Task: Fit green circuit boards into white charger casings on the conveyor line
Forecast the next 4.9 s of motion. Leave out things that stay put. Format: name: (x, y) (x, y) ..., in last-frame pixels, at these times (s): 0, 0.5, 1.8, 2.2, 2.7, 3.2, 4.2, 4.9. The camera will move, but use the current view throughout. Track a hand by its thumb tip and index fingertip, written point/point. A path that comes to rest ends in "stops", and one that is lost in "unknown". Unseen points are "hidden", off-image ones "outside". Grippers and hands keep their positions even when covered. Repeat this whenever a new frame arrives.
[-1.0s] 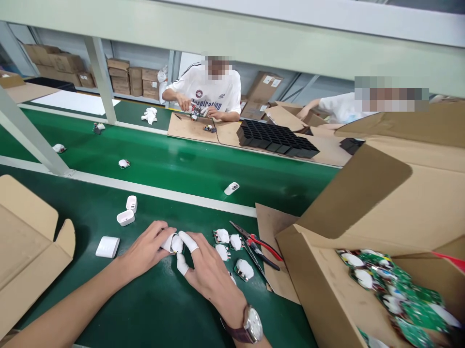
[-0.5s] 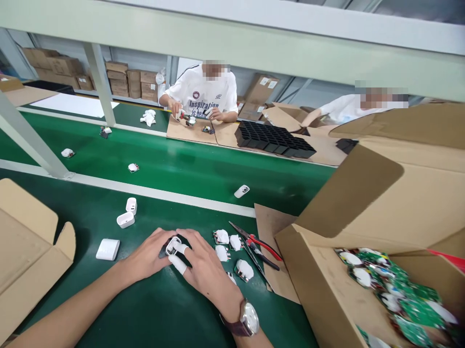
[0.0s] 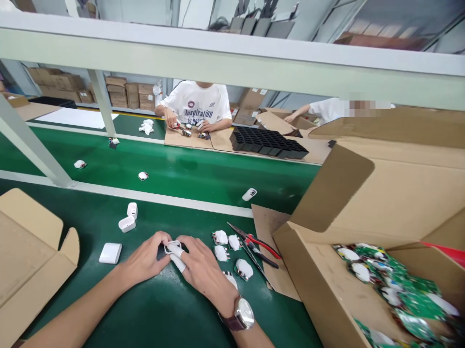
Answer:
white charger casing: (173, 248) (209, 259) (229, 192) stops
white charger casing: (110, 253) (110, 253) (110, 253) (110, 253) (110, 253) (163, 231) (158, 239) (164, 243)
green circuit board with white pad: (143, 176) (143, 176) (143, 176) (143, 176) (173, 259) (173, 251) hidden (165, 244)
green circuit board with white pad: (80, 164) (80, 164) (147, 180) (174, 225) stops
left hand: (168, 252)/(167, 246) (171, 242)/(175, 246) (154, 186)/(151, 187) (163, 232)/(169, 212) (113, 273)/(108, 246) (167, 244)/(169, 227) (165, 265)/(164, 224) (164, 250)/(170, 226)
right hand: (180, 254)/(171, 249) (188, 247)/(181, 233) (180, 254)/(178, 256) (195, 245)/(185, 240) (187, 254)/(179, 249) (178, 254)/(177, 255) unknown

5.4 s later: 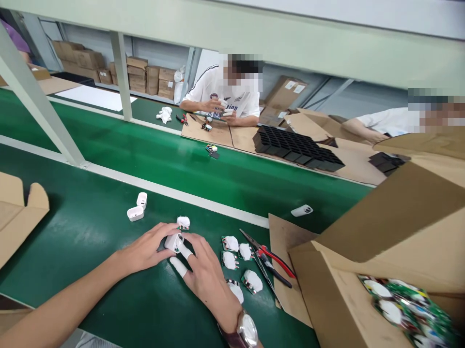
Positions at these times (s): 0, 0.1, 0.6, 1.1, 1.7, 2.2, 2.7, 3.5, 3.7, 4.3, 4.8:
white charger casing: (173, 242) (173, 242) (176, 244) (175, 244) (179, 248) (193, 216) (209, 179) stops
white charger casing: (135, 214) (135, 214) (135, 214) (135, 214) (135, 214) (135, 214) (135, 214) (166, 229) (167, 233) (169, 234) (168, 238)
green circuit board with white pad: (183, 222) (183, 222) (183, 222) (183, 222) (183, 222) (183, 227) (183, 232) (187, 236) (182, 240) (180, 240) (175, 242)
left hand: (172, 250)/(181, 227) (171, 250)/(179, 226) (169, 250)/(173, 237) (168, 251)/(171, 238) (173, 249)/(179, 251) unknown
right hand: (185, 256)/(176, 244) (182, 255)/(173, 241) (181, 251)/(173, 241) (178, 248)/(176, 242) (197, 235)/(192, 220) unknown

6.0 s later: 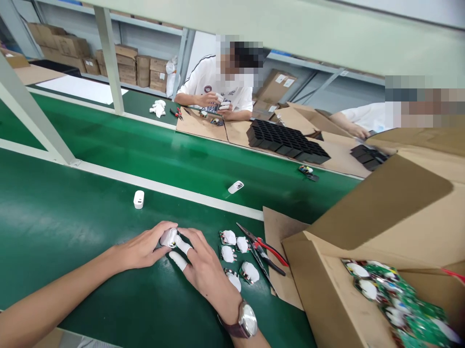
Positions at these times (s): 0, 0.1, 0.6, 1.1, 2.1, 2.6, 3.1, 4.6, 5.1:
white charger casing: (169, 238) (169, 239) (168, 242) (166, 240) (173, 242) (162, 244) (194, 261) (182, 176) (182, 176)
white charger casing: (139, 199) (139, 199) (139, 199) (139, 199) (139, 199) (139, 199) (139, 199) (157, 235) (158, 238)
green circuit board with white pad: (228, 237) (228, 237) (228, 237) (228, 237) (228, 237) (228, 237) (228, 237) (167, 239) (166, 241)
left hand: (170, 247)/(178, 226) (170, 246)/(177, 225) (165, 248)/(174, 223) (163, 247)/(173, 221) (165, 241)/(166, 227) (165, 243)/(166, 230) (170, 245)/(169, 250) (159, 243)/(168, 216) (159, 244)/(171, 219)
right hand: (181, 252)/(172, 246) (176, 252)/(170, 242) (172, 253)/(163, 241) (172, 246)/(167, 230) (174, 249)/(165, 233) (175, 244)/(168, 232) (188, 244)/(182, 232) (174, 250)/(170, 235) (172, 251)/(163, 235)

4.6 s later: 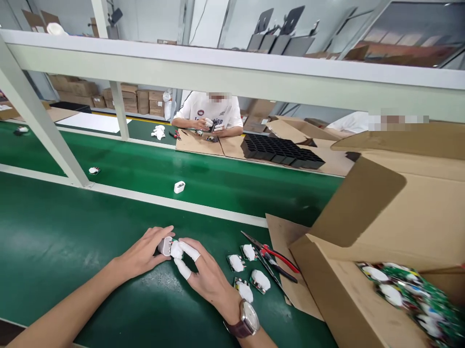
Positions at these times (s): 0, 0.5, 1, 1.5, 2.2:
white charger casing: (166, 246) (167, 248) (173, 250) (174, 252) (171, 185)
left hand: (168, 254)/(175, 227) (168, 256)/(178, 230) (169, 262)/(177, 239) (171, 258)/(174, 264) (164, 189)/(158, 173)
right hand: (183, 259)/(178, 243) (180, 260)/(172, 244) (178, 260)/(169, 249) (193, 251)/(186, 236) (186, 259)/(182, 253)

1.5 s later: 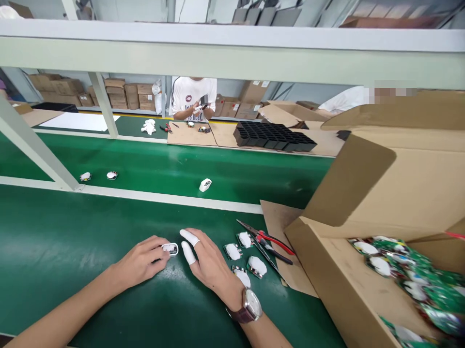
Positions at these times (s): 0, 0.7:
white charger casing: (170, 249) (164, 182)
left hand: (167, 255)/(171, 261) (157, 187)/(150, 171)
right hand: (188, 247)/(180, 232) (184, 254)/(180, 248)

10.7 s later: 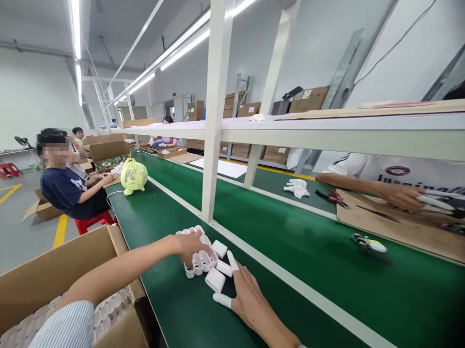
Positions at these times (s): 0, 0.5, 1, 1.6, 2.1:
white charger casing: (225, 269) (237, 273) (244, 279) stops
white charger casing: (219, 248) (219, 248) (219, 248) (233, 238) outside
left hand: (187, 266)/(211, 255) (211, 287)/(224, 268) (228, 275)/(231, 281) (250, 251)/(249, 240) outside
right hand: (218, 287)/(224, 249) (243, 285)/(236, 268) (256, 293)/(247, 280) outside outside

